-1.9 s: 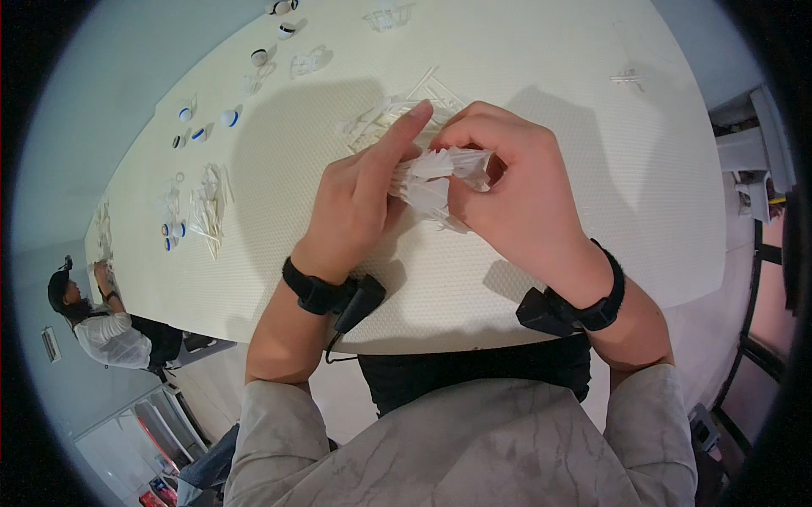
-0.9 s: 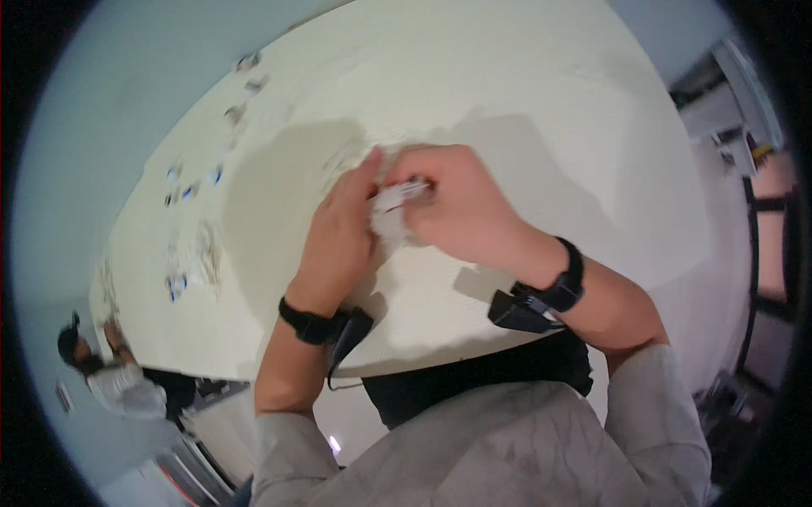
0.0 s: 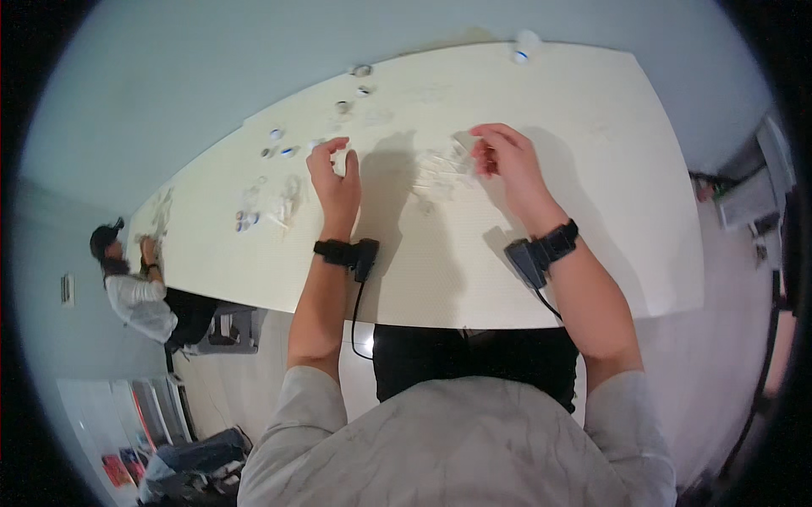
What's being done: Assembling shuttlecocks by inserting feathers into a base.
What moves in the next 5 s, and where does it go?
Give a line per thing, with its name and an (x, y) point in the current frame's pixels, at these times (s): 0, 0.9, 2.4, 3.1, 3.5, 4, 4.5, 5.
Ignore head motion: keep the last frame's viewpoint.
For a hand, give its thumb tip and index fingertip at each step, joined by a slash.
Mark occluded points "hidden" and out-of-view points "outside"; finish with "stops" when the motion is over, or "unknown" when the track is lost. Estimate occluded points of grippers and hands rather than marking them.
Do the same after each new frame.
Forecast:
bunch of white feathers: (288, 202) (288, 194) (427, 186) (434, 177) stops
cluster of plastic frames and cork bases: (249, 209) (249, 209) (249, 209) (249, 209) (252, 197) (264, 179) (334, 169) (334, 172)
left hand: (350, 151)/(340, 137) (302, 189)/(276, 179) (414, 167)/(388, 143) (282, 173)/(281, 170) (264, 189)/(232, 186) (269, 178)/(257, 170) (338, 172)/(335, 155) (345, 121)/(341, 111)
right hand: (486, 131)/(471, 133) (483, 125)/(470, 131) (473, 127)/(460, 133) (485, 119)/(472, 122) (486, 122)/(474, 129) (483, 130)/(472, 138) (478, 128)/(467, 137) (471, 123)/(463, 143)

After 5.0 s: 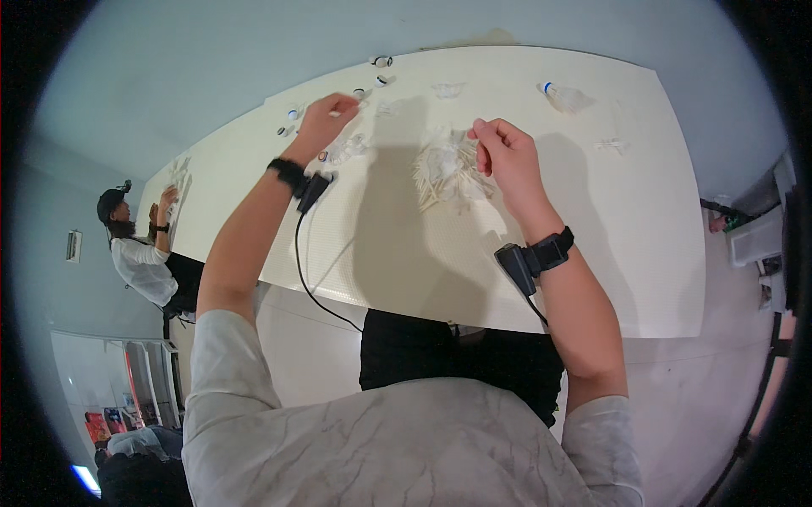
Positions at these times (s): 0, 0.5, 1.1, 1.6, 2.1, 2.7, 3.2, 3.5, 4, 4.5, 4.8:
white plastic shuttlecock frame: (448, 90) (439, 87) (454, 139) (480, 133) (467, 132) (456, 153) (489, 119) (505, 114) (492, 116) (479, 122) (446, 144)
white cork base with blue band: hidden hidden hidden (337, 117) (444, 142) (439, 159) (473, 124) (503, 126) (490, 130) (480, 139) (466, 153)
single white feather: hidden hidden hidden hidden hidden hidden hidden hidden hidden (439, 175) (408, 124)
left hand: (362, 107)/(360, 96) (449, 84)/(439, 79) (339, 127)/(343, 109) (338, 117)/(335, 108) (438, 145)/(446, 128) (441, 168)/(443, 149) (414, 139)/(416, 133) (429, 188)/(417, 188) (434, 186)/(422, 186) (434, 177)/(427, 176) (413, 142)/(413, 140)
right hand: (482, 121)/(473, 140) (496, 117)/(485, 139) (447, 150)/(447, 137) (465, 137)/(467, 131) (456, 144)/(465, 126) (455, 169)/(459, 150) (488, 123)/(487, 113) (515, 110)/(508, 114) (504, 116)/(498, 120) (491, 126)/(488, 124) (459, 161)/(464, 138)

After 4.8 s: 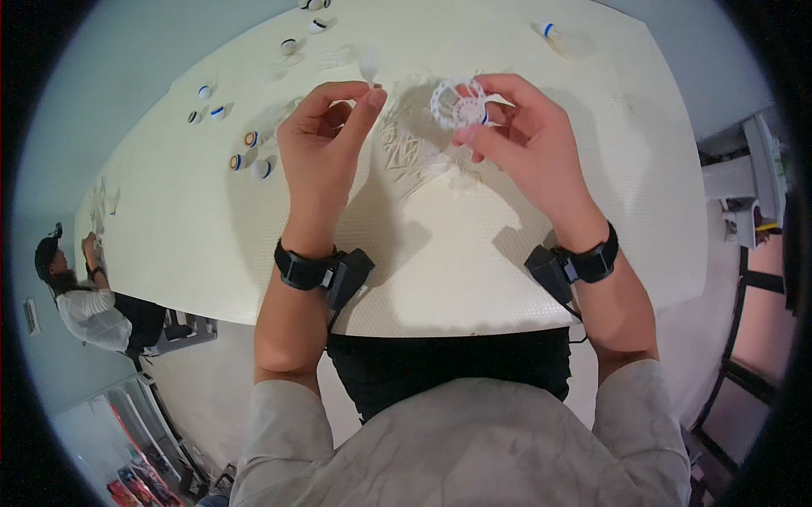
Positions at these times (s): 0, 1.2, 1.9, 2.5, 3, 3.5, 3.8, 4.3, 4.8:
white plastic shuttlecock frame: (457, 104) (457, 103) (455, 106) (448, 112) (469, 118) (472, 123) (464, 119) (450, 131) (443, 131)
white cork base with blue band: (481, 115) (467, 126) (484, 127) (475, 129) (490, 135) (490, 141) (487, 133) (484, 136) (479, 136)
single white feather: (372, 74) (380, 100) (394, 116) (396, 105) (417, 131) (431, 133) (402, 111) (400, 109) (389, 105)
left hand: (380, 99)/(381, 97) (399, 108)/(400, 94) (410, 127)/(414, 115) (405, 118)/(407, 112) (432, 151)/(437, 128) (440, 155)/(445, 133) (425, 135)/(431, 124) (413, 115)/(422, 119) (402, 111)/(408, 125)
right hand: (461, 125)/(461, 91) (471, 122)/(454, 92) (492, 93)/(459, 97) (485, 101)/(454, 97) (492, 115)/(458, 96) (499, 107)/(460, 102) (495, 99)/(464, 102) (490, 99)/(479, 145) (484, 101)/(474, 146)

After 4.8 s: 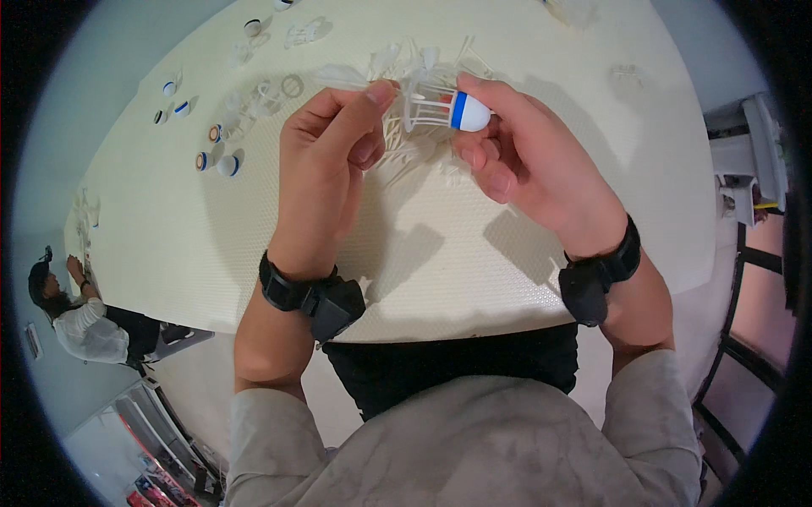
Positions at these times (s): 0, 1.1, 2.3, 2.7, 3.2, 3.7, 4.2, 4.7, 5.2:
white plastic shuttlecock frame: (426, 108) (428, 83) (430, 90) (429, 89) (428, 94) (447, 93) (472, 76) (488, 66) (480, 72)
white cork base with blue band: (471, 113) (459, 104) (468, 97) (468, 101) (471, 99) (485, 95) (505, 88) (516, 85) (508, 95)
single white feather: (359, 81) (357, 84) (340, 82) (349, 82) (352, 87) (369, 92) (418, 86) (437, 103) (436, 101)
left hand: (375, 88)/(383, 104) (379, 90)/(385, 105) (355, 81)/(373, 80) (353, 78)/(376, 78) (363, 86)/(388, 80) (373, 83)/(389, 81) (411, 102)/(413, 94) (432, 106)/(429, 102) (438, 108)/(432, 107)
right hand: (475, 70)/(465, 124) (460, 90)/(438, 75) (471, 60)/(460, 105) (476, 57)/(473, 111) (479, 60)/(473, 123) (487, 52)/(495, 112) (514, 49)/(465, 76) (527, 47)/(475, 58) (520, 53)/(468, 64)

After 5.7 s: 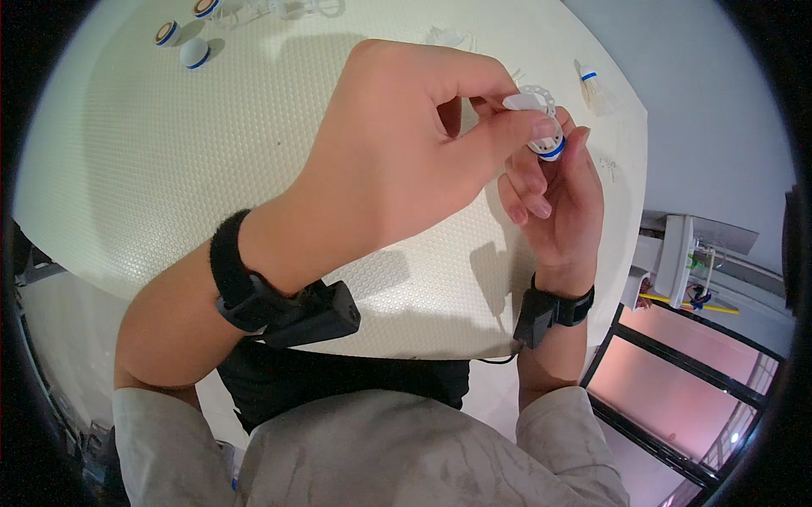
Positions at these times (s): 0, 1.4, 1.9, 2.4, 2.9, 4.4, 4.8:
white plastic shuttlecock frame: (538, 112) (558, 163) (548, 178) (542, 181) (549, 143) (568, 99) (561, 93)
white cork base with blue band: (551, 147) (579, 173) (572, 177) (565, 178) (578, 160) (579, 120) (574, 115)
single white feather: (525, 104) (508, 202) (496, 218) (490, 237) (534, 183) (559, 75) (552, 69)
left hand: (526, 127)/(508, 123) (496, 178)/(540, 164) (499, 194)/(534, 182) (494, 202)/(526, 193) (513, 176)/(554, 157) (423, 109)/(413, 102) (390, 93)/(372, 83)
right hand: (585, 124)/(538, 108) (594, 188)/(568, 114) (587, 196)/(559, 137) (584, 199)/(551, 152) (603, 157)/(563, 130) (599, 106)/(574, 139) (598, 100)/(573, 124)

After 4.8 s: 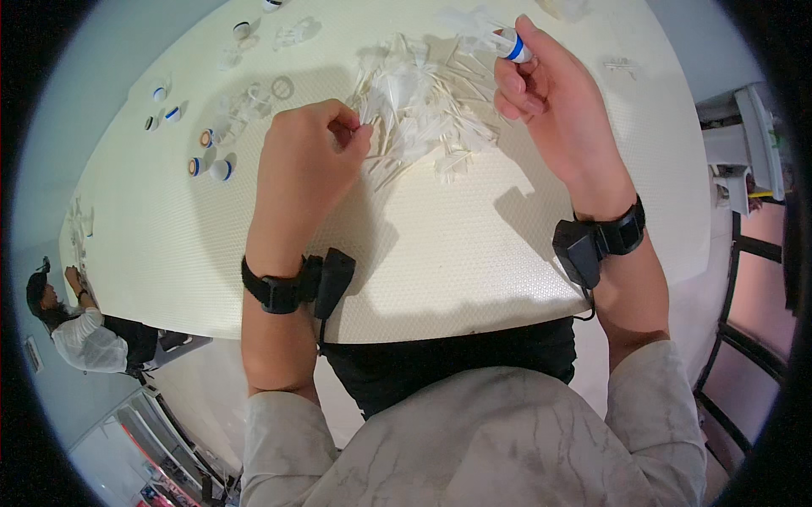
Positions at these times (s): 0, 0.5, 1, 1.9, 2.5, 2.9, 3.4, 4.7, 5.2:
white plastic shuttlecock frame: (491, 37) (493, 37) (471, 61) (424, 104) (427, 105) (429, 100) (424, 93) (430, 86) (416, 89)
white cork base with blue band: (518, 48) (524, 49) (503, 65) (461, 116) (459, 119) (461, 117) (453, 115) (466, 108) (453, 107)
single white feather: (466, 23) (466, 29) (467, 37) (403, 64) (386, 68) (391, 67) (379, 66) (377, 64) (362, 67)
single white feather: hidden hidden (374, 114) (333, 76) (339, 86) (331, 82) (328, 81) (327, 85) (330, 88)
left hand: (368, 125)/(353, 124) (359, 115)/(345, 115) (363, 114)/(351, 111) (355, 92)/(341, 88) (359, 89)/(350, 88) (330, 81)/(353, 82) (330, 80)/(344, 89) (328, 81)/(349, 90) (334, 84)/(353, 90)
right hand: (530, 17)/(521, 57) (529, 24)/(516, 56) (508, 34)/(520, 99) (476, 66)/(442, 128) (475, 71)/(441, 117) (476, 71)/(456, 122) (471, 77)/(455, 121) (454, 103)/(459, 119) (443, 102)/(452, 127)

